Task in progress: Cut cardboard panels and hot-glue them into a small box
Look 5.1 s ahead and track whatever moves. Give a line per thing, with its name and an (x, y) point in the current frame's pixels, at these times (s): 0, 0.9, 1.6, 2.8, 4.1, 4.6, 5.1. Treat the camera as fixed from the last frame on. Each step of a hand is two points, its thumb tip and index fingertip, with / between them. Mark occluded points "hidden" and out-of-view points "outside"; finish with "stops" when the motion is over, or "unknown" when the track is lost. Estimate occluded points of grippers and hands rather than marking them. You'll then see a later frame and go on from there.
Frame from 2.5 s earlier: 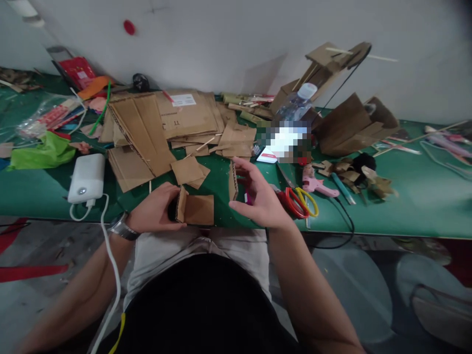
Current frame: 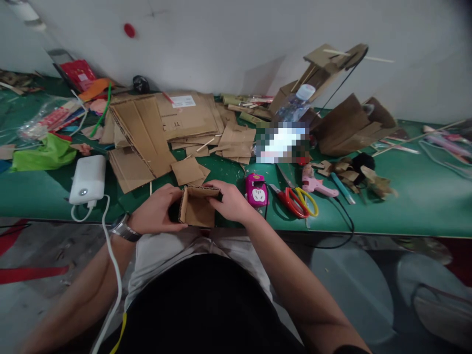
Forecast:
pink hot glue gun: (314, 184) (314, 184) (314, 184) (364, 175) (327, 249) (332, 246) (384, 238)
red bottle cap: hidden hidden (310, 156) (338, 152) (296, 215) (286, 215) (268, 209)
creased cardboard panel: (184, 206) (181, 207) hidden (185, 206) (230, 213) (221, 218) (199, 222)
rectangular cardboard panel: (201, 213) (199, 213) (205, 203) (214, 209) stops
small square cardboard panel: (204, 193) (220, 179) stops
right hand: (211, 198)/(201, 187) (196, 227)/(194, 204) (206, 220)/(203, 204) (343, 176)/(343, 167) (312, 229)/(311, 211) (286, 239)/(300, 206) (348, 238)/(328, 212)

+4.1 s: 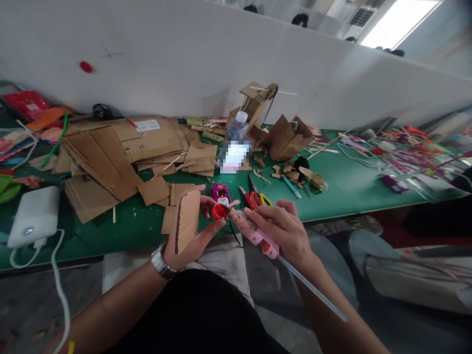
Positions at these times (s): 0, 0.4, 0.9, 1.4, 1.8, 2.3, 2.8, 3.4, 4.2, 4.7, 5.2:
pink hot glue gun: (254, 234) (256, 231) (276, 217) (260, 222) (253, 223) (252, 224) (251, 223) (257, 227) (243, 230) (279, 192) (297, 171)
red bottle cap: (220, 211) (213, 213) (200, 210) (220, 218) (223, 221) (219, 221) (212, 230) (210, 240) (225, 239) (249, 205) (264, 183)
creased cardboard panel: (187, 221) (179, 227) (155, 234) (177, 235) (183, 229) (181, 223) (171, 230) (163, 250) (204, 284) (185, 265) (186, 253)
left hand: (225, 215)/(214, 198) (217, 215)/(210, 203) (202, 215)/(184, 190) (216, 227)/(217, 212) (223, 225)/(222, 212) (219, 227)/(208, 197) (212, 238)/(201, 201) (212, 254)/(199, 209) (221, 251)/(216, 231) (209, 241)/(203, 218) (207, 235)/(205, 213)
right hand: (256, 223)/(246, 207) (237, 235)/(239, 205) (268, 223)/(259, 206) (238, 236)/(242, 215) (225, 228)/(230, 207) (227, 222)/(231, 213) (226, 223)/(230, 219) (235, 227)/(238, 224) (222, 232)/(224, 217) unknown

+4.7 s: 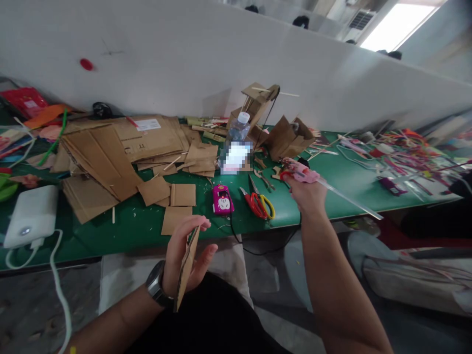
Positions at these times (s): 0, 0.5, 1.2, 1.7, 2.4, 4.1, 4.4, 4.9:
pink hot glue gun: (279, 195) (299, 173) (253, 237) (243, 245) (240, 241) (214, 224) (198, 222) (189, 239)
red bottle cap: (250, 208) (266, 184) stops
creased cardboard panel: (187, 267) (188, 254) (164, 224) (162, 219) (159, 225) (148, 210) (153, 207) (150, 216)
left hand: (211, 243)/(205, 220) (208, 237)/(206, 214) (205, 218)/(195, 196) (206, 218)/(205, 215) (200, 217)/(200, 212) (161, 215)/(160, 213) (162, 213)/(157, 220) (158, 220)/(152, 212)

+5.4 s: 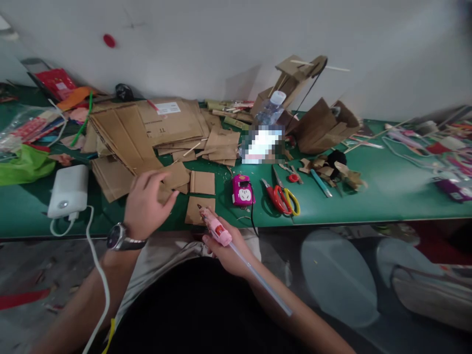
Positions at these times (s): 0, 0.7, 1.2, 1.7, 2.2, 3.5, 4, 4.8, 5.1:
pink hot glue gun: (215, 227) (222, 225) (221, 225) (220, 224) (221, 225) (232, 223) (228, 228) (227, 222) (233, 219)
square cardboard panel: (175, 176) (167, 165) (180, 209) (182, 207) (181, 209) (190, 214) (191, 217) (174, 206) (150, 204)
left hand: (174, 190)/(168, 171) (180, 185)/(166, 144) (181, 226)/(184, 190) (181, 225)/(187, 188) (182, 227)/(185, 190) (171, 214)/(194, 197) (178, 221)/(196, 205) (189, 225)/(170, 191) (120, 210)/(162, 188)

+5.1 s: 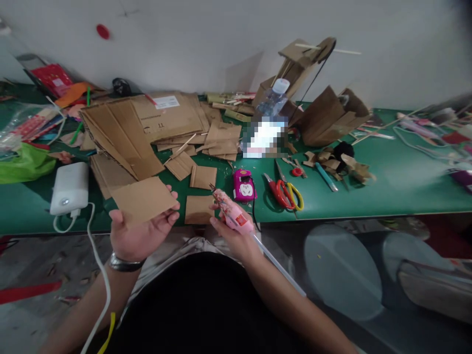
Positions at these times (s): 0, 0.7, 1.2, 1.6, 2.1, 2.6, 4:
pink hot glue gun: (234, 214) (220, 215) (221, 214) (221, 213) (229, 213) (221, 213) (219, 207)
square cardboard panel: (145, 201) (179, 208) (180, 205) (179, 207) (197, 211) (183, 225) (179, 208)
left hand: (116, 207)/(160, 184) (186, 226)/(177, 189) (186, 225)/(185, 187) (186, 225)/(187, 191) (187, 227)/(194, 186) (194, 256)/(183, 197) (187, 230)/(181, 190)
right hand: (210, 218)/(211, 207) (209, 223)/(208, 208) (209, 220)/(212, 218) (208, 220)/(212, 219) (203, 220)/(207, 210) (193, 223)/(199, 207) (205, 216)/(206, 198)

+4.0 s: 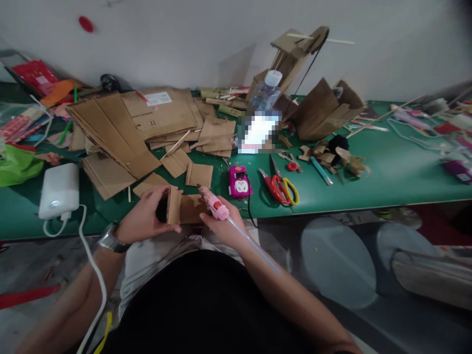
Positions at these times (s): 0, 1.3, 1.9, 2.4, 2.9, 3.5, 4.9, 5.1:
pink hot glue gun: (215, 205) (213, 206) (227, 203) (230, 204) (225, 198) (213, 198) stops
left hand: (182, 228)/(175, 189) (183, 223)/(179, 191) (185, 223)/(179, 192) (186, 223)/(179, 192) (183, 222)/(180, 193) (186, 223)/(180, 191) (187, 223)/(185, 190) (186, 223)/(184, 191)
right hand: (201, 214)/(201, 196) (201, 215)/(200, 201) (219, 234)/(211, 206) (221, 235)/(216, 207) (213, 207)/(209, 197) (205, 211)/(202, 196) stops

